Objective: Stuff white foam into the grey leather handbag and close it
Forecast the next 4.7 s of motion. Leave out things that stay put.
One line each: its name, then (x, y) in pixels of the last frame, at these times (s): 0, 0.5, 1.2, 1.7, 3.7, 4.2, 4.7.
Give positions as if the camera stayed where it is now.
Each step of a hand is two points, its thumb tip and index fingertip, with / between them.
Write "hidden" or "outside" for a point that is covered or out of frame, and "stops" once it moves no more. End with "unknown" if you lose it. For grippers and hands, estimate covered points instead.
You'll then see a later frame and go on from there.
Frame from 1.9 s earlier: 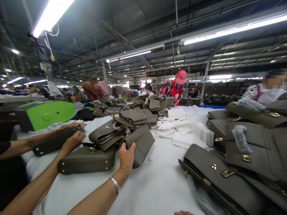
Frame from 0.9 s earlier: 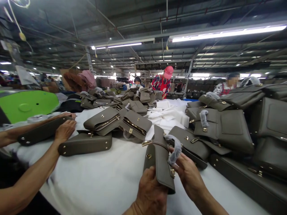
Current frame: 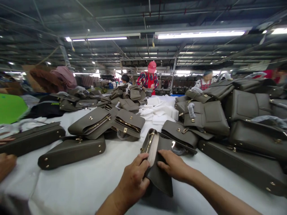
grey leather handbag: (157, 161) (150, 162) (161, 162) (162, 167) hidden hidden (163, 142)
white foam sheet: hidden hidden hidden hidden (158, 119) (160, 119) (149, 114)
left hand: (142, 177)/(150, 169) (163, 177)/(166, 164) (145, 154)/(145, 150) (138, 154)/(141, 152) unknown
right hand: (159, 161)/(157, 154) (154, 160)/(154, 152) (176, 155)/(159, 148) (154, 160)/(148, 151) (159, 120)/(160, 119) (159, 118)/(159, 118) (157, 110)/(153, 111)

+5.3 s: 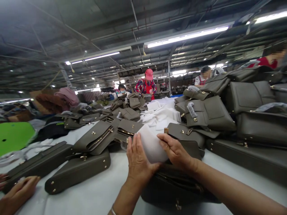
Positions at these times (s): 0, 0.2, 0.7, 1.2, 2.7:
grey leather handbag: (175, 179) (175, 179) (175, 179) (178, 186) (173, 174)
white foam sheet: (150, 145) (153, 145) (158, 163) (157, 150) (178, 157)
left hand: (159, 160)/(137, 135) (157, 161)/(141, 135) (161, 167)/(155, 156) (168, 190)/(169, 184) (164, 194)/(162, 183)
right hand: (160, 142)/(155, 140) (160, 148)/(153, 146) (156, 177)/(151, 155) (160, 147)/(164, 141) (181, 147)/(180, 147)

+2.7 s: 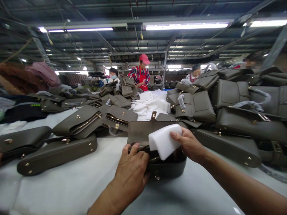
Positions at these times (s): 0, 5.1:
grey leather handbag: (158, 155) (151, 159)
left hand: (148, 172)/(148, 163) (131, 138)/(133, 137)
right hand: (169, 132)/(168, 132) (151, 164)/(143, 165)

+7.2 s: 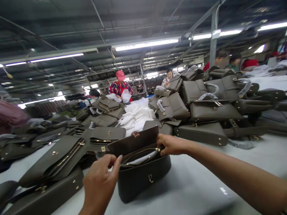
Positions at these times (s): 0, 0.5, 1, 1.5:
grey leather handbag: (143, 169) (149, 167) stops
white foam sheet: (142, 159) (151, 156) hidden hidden
left hand: (120, 157)/(117, 161) (145, 155)/(145, 157) (160, 150)/(160, 145) (157, 145)/(154, 145)
right hand: (162, 155)/(158, 151) (167, 152)/(158, 152) (166, 150)/(157, 150) (165, 150)/(157, 151)

